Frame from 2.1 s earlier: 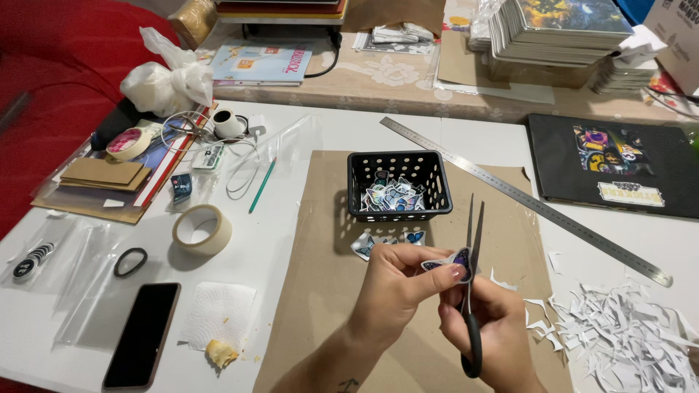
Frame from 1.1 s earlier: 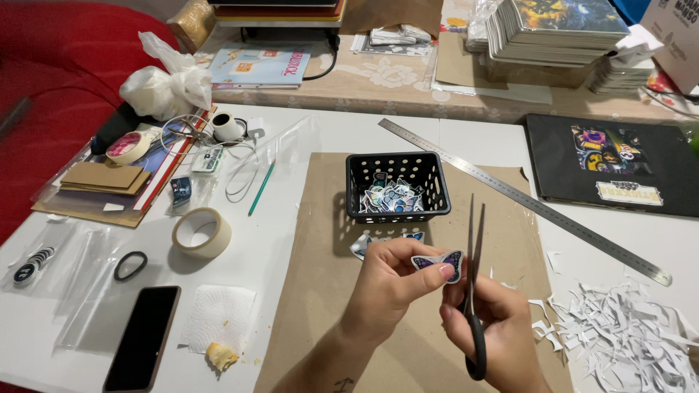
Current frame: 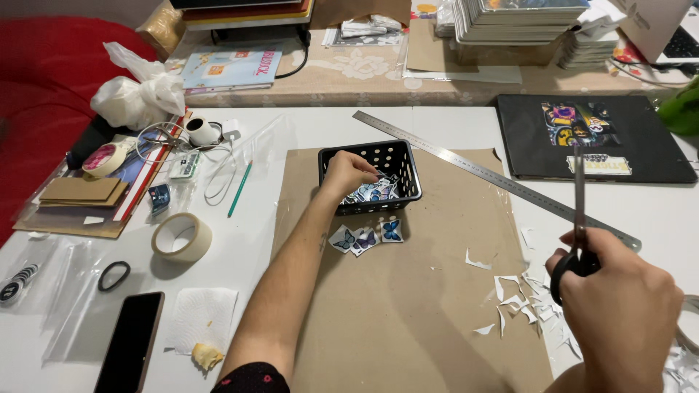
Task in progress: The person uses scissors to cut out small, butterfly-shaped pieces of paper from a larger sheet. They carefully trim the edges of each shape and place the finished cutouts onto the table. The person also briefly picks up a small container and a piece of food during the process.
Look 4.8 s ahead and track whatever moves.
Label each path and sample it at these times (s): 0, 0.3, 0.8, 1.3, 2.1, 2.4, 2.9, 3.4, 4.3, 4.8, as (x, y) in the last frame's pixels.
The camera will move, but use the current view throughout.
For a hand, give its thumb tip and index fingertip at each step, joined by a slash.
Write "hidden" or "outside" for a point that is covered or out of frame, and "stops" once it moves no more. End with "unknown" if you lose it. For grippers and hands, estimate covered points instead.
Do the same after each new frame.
black-handled scissors: (579, 235) (591, 248) (520, 276) (482, 265) (446, 286) (432, 289) (437, 285) stops
teal butterfly paper piece: (342, 239) (342, 239) (343, 241) (420, 242) (405, 245) (396, 247) (404, 253) (407, 253) (401, 247) (396, 245)
left hand: (380, 180)/(377, 175) (388, 218)/(383, 219) (348, 252)/(336, 237) (410, 247)/(414, 237) (417, 243)/(411, 263) (411, 245)/(403, 268) (417, 252)/(417, 264) (420, 253)/(428, 252) (416, 247)/(400, 264) (411, 245)/(382, 266)
right hand: (568, 261)/(572, 242) (550, 265)/(573, 269) (492, 293)/(515, 270) (445, 273)/(465, 256) (413, 300)/(434, 306) (398, 305)/(422, 309) (403, 299)/(422, 305) (409, 297)/(426, 306) (424, 306)/(429, 309) (425, 310)/(426, 310)

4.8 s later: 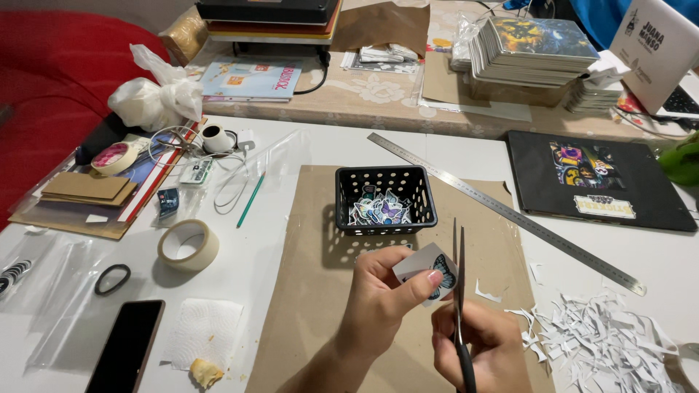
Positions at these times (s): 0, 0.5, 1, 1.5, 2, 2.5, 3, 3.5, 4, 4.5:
black-handled scissors: (458, 313) (454, 313) (449, 314) (451, 312) (456, 310) (458, 307) (461, 305) (463, 304) (479, 301) (455, 304)
teal butterfly paper piece: (430, 274) (425, 268) (420, 265) (426, 274) (432, 279) (436, 280) (439, 280) (439, 277) (434, 266) (429, 244)
left hand: (439, 274)/(407, 293) (434, 268)/(419, 286) (431, 263)/(440, 258) (436, 276)/(417, 293) (442, 280)/(439, 290) (449, 282)/(439, 300) (452, 282)/(439, 301) (450, 278)/(435, 293) (448, 276)/(451, 265) (431, 255)/(437, 258)
right hand: (443, 340)/(444, 341) (438, 342)/(443, 343) (439, 346)/(440, 347) (436, 339)/(441, 340) (435, 332)/(443, 336) (438, 329)/(440, 333) (441, 321)/(452, 332) (446, 328)/(451, 333) (448, 318)/(461, 324) (425, 320)/(441, 325)

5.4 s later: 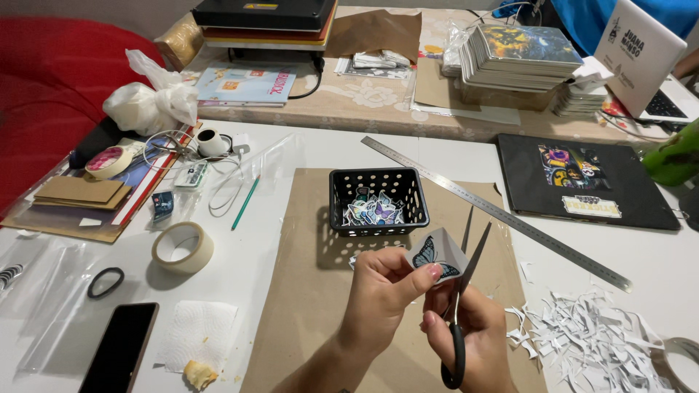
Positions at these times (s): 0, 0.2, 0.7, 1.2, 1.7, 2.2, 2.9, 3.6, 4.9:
black-handled scissors: (455, 300) (454, 300) (445, 305) (440, 308) (436, 308) (440, 307) stops
teal butterfly paper piece: (436, 259) (433, 257) (426, 253) (425, 255) (422, 258) (427, 263) (427, 267) (425, 266) (426, 274)
left hand: (441, 267)/(428, 290) (437, 266)/(425, 285) (424, 256)/(419, 267) (419, 255)/(420, 257) (416, 259)/(413, 267) (424, 264)/(423, 268) (421, 269)/(422, 271) (418, 268)/(423, 264) (418, 264)/(422, 258)
right hand: (425, 311)/(435, 319) (426, 315)/(439, 321) (424, 328)/(432, 332) (423, 332)/(425, 335) stops

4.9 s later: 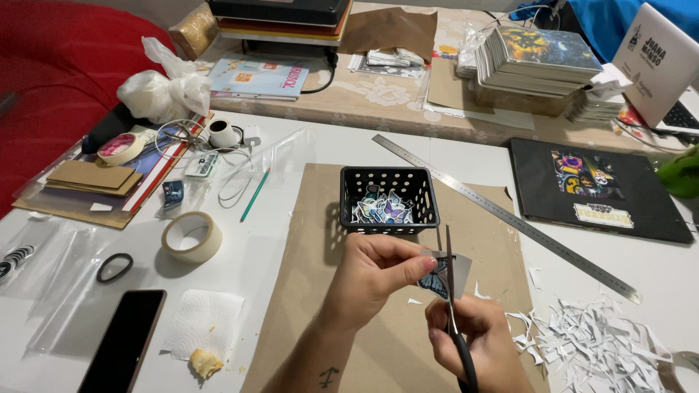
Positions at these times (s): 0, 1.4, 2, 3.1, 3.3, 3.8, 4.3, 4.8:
black-handled scissors: (452, 309) (454, 309) (451, 308) (462, 310) (461, 309) (460, 308) (465, 301) (465, 302)
teal butterfly paper piece: (440, 274) (448, 272) (444, 274) (449, 278) (450, 277) (448, 270) (457, 277) (462, 275)
left hand: (432, 263)/(436, 257) (438, 266)/(441, 267) (435, 261)/(436, 259) (439, 279)/(446, 269) (442, 281)/(447, 275) (438, 268)/(445, 263) (464, 287)/(459, 290) (466, 286)/(457, 297)
right hand: (434, 332)/(437, 335) (435, 331)/(445, 336) (434, 334)/(438, 336) (437, 330)/(451, 337) (438, 328)/(446, 334) (433, 328)/(451, 338) (439, 311)/(451, 322) (437, 308)/(456, 328)

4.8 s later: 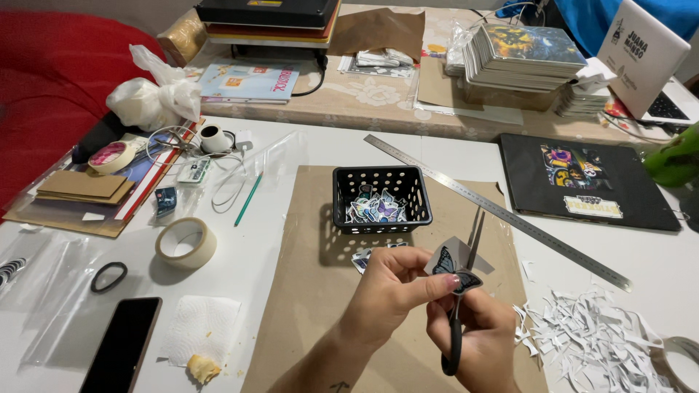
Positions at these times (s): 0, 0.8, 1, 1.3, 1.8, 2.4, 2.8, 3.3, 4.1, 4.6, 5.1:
black-handled scissors: (459, 297) (471, 300) (454, 312) (434, 304) (435, 309) (433, 309) (434, 308) (437, 308) (440, 310) stops
teal butterfly paper piece: (453, 271) (432, 246) (427, 245) (423, 255) (424, 267) (425, 269) (426, 270) (426, 273) (429, 280) stops
left hand: (457, 281)/(449, 293) (426, 251)/(434, 236) (415, 253)/(409, 238) (414, 259)/(408, 232) (413, 268)/(399, 225) (415, 270)/(398, 228) (416, 272)/(399, 231) (416, 275)/(400, 233) (418, 283)/(396, 233) (428, 277)/(425, 276) (428, 277)/(424, 279)
right hand: (432, 304)/(451, 323) (448, 318)/(454, 313) (428, 325)/(434, 317) (408, 327)/(423, 332) (413, 335)/(425, 338) (413, 331)/(422, 334) (415, 331)/(425, 335) (424, 336)/(431, 337) (430, 339)/(439, 342) (431, 336)/(435, 338) (434, 336)/(435, 337)

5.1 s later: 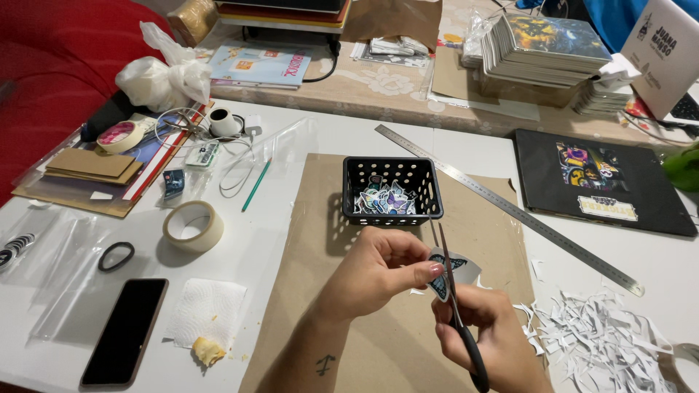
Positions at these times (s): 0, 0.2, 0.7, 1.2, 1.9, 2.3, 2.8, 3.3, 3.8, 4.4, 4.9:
black-handled scissors: (453, 302) (454, 302) (458, 301) (462, 300) (462, 299) (462, 297) (461, 295) (462, 294) (462, 292) (465, 291) (457, 296)
teal butterfly paper piece: (447, 272) (447, 270) (449, 269) (452, 271) (452, 269) (451, 269) (450, 267) (447, 264) (440, 261) (439, 236) (435, 239)
left hand: (442, 269)/(436, 272) (441, 269)/(434, 272) (445, 269)/(441, 271) (452, 282)/(452, 282) (451, 283)/(449, 281) (445, 277)/(438, 281) (444, 270)/(437, 276) (441, 264)/(435, 268) (435, 257)/(426, 263) (451, 255)/(449, 244) (438, 244)/(433, 252)
right hand: (443, 329)/(444, 331) (443, 328)/(441, 327) (437, 318)/(448, 325) (443, 316)/(449, 327) (440, 313)/(447, 320) (443, 316)/(444, 318) (441, 313)/(445, 318) (442, 315)/(452, 322) (445, 316)/(454, 323) (444, 315)/(450, 321) (432, 319)/(442, 323)

